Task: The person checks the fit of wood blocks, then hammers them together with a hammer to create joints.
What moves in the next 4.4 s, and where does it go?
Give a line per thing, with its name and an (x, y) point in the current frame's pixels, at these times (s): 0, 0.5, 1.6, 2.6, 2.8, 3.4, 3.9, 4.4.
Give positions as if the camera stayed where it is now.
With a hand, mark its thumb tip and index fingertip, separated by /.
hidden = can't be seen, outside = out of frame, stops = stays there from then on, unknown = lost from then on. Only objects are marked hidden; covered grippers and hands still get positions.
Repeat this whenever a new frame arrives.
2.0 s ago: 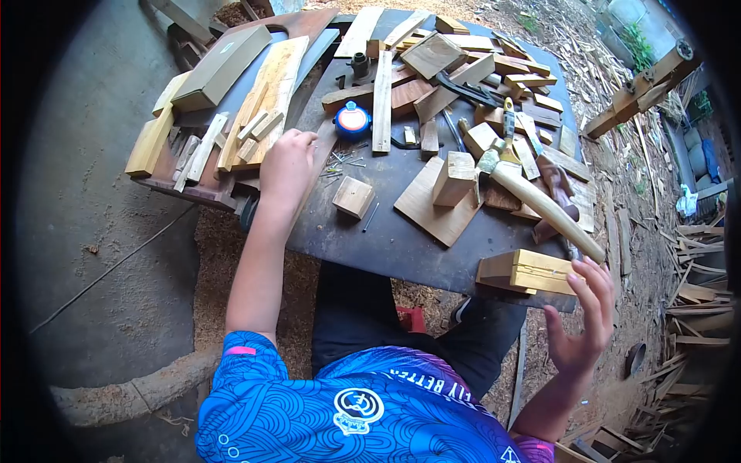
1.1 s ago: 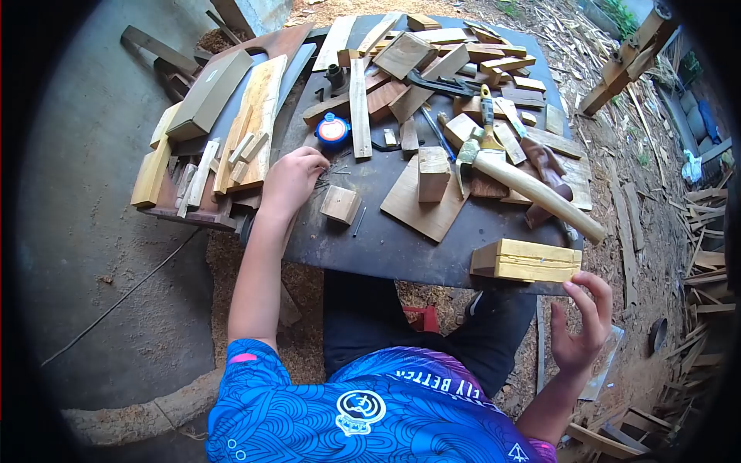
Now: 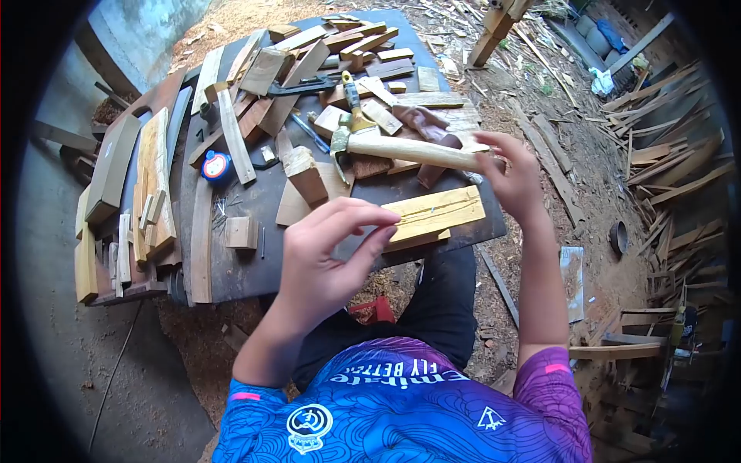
claw hammer with wooden handle: (405, 150) (399, 146) (476, 185) (475, 183) (476, 186) (503, 169) (492, 225) (466, 236)
small metal nail: (402, 216) (415, 201) hidden hidden hidden (409, 210) (408, 211) hidden
left hand: (387, 229)/(390, 215) (404, 208)/(407, 198) (394, 214)/(401, 197) (397, 232)/(408, 209) (401, 229)/(414, 208) (394, 218)/(403, 199) (401, 216)/(399, 175) (396, 223)/(391, 172)
right hand: (479, 156)/(477, 137) (439, 160)/(436, 135) (454, 237)/(455, 201) (449, 229)/(463, 203) (449, 232)/(458, 204) (476, 230)/(479, 165) (476, 238)/(475, 167) (460, 255)/(461, 181)

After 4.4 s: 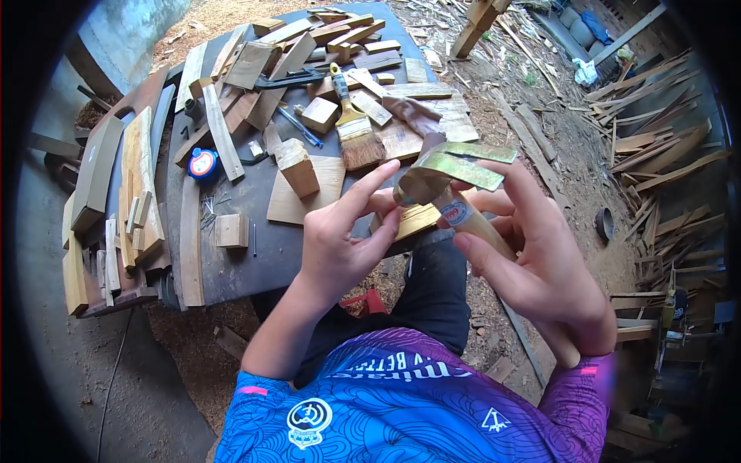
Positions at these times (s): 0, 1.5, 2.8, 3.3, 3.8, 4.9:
claw hammer with wooden handle: (469, 223) (491, 232) (521, 237) (474, 240) (475, 243) (476, 248)
yellow wood block assembly: (417, 219) (417, 219) (434, 204) (420, 215) stops
left hand: (393, 213)/(389, 161) (417, 230)/(402, 195) (402, 210)/(410, 205) (424, 243)/(402, 195) (423, 236)/(401, 184) (422, 228)/(406, 194)
right hand: (464, 242)/(464, 169) (475, 237)/(473, 198) (505, 240)/(526, 169) (462, 250)/(468, 186) (464, 254)/(471, 197) (459, 244)/(472, 193)

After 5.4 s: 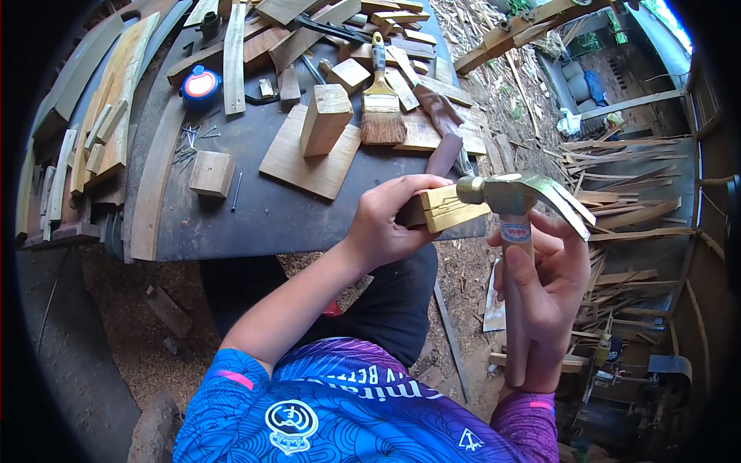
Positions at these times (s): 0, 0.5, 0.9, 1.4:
claw hammer with wooden handle: (518, 255) (588, 267) (606, 281) (514, 264)
right hand: (510, 248)/(531, 201) (604, 248)/(618, 220) (614, 264)/(637, 224) (497, 257)/(513, 213)

